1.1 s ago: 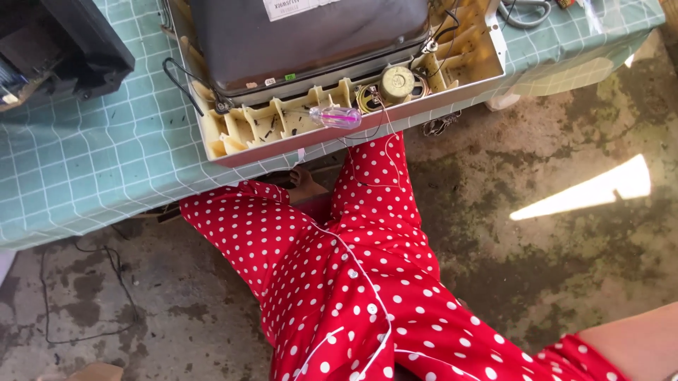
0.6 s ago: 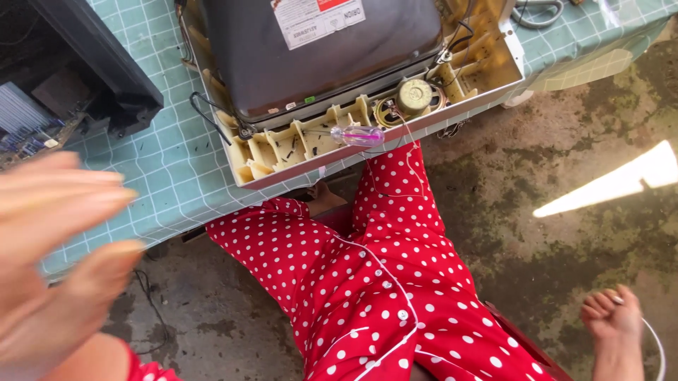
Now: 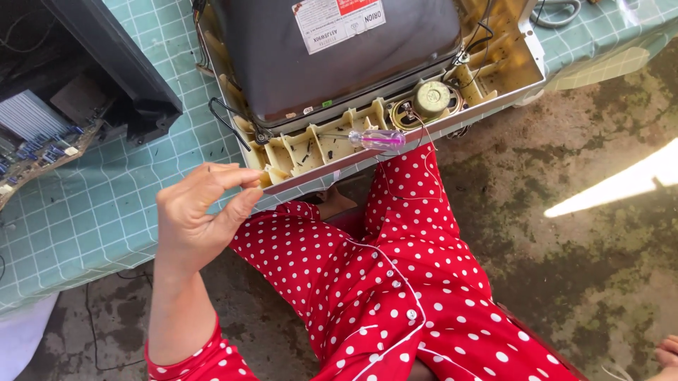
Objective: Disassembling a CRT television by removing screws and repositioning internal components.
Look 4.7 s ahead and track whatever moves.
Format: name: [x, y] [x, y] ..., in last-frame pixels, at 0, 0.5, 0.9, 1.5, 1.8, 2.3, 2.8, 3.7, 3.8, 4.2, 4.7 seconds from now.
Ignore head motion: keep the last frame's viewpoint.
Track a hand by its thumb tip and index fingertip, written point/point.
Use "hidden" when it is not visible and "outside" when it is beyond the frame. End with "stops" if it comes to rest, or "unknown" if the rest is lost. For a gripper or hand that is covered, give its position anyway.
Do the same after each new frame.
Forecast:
purple-handled screwdriver: [370, 139] [370, 139] [370, 139] [370, 139] [369, 126] outside outside outside outside outside outside
thin white cable: [614, 375] [513, 289] [512, 295] hidden hidden hidden hidden hidden hidden hidden hidden
left hand: [257, 189]/[259, 178] [281, 197]/[281, 183] [298, 187]/[301, 175] [318, 151]/[317, 143] [310, 142]/[305, 136] [306, 148]/[297, 143] [305, 146]/[298, 141] [307, 145]/[299, 140] [307, 144]/[300, 139] [310, 142]/[303, 136] [314, 144]/[308, 138]
right hand: [675, 324]/[677, 339] [569, 298]/[568, 309] [561, 293]/[536, 304] [424, 154]/[430, 115] [371, 158]/[367, 127] [540, 32]/[528, 7] outside outside outside outside outside

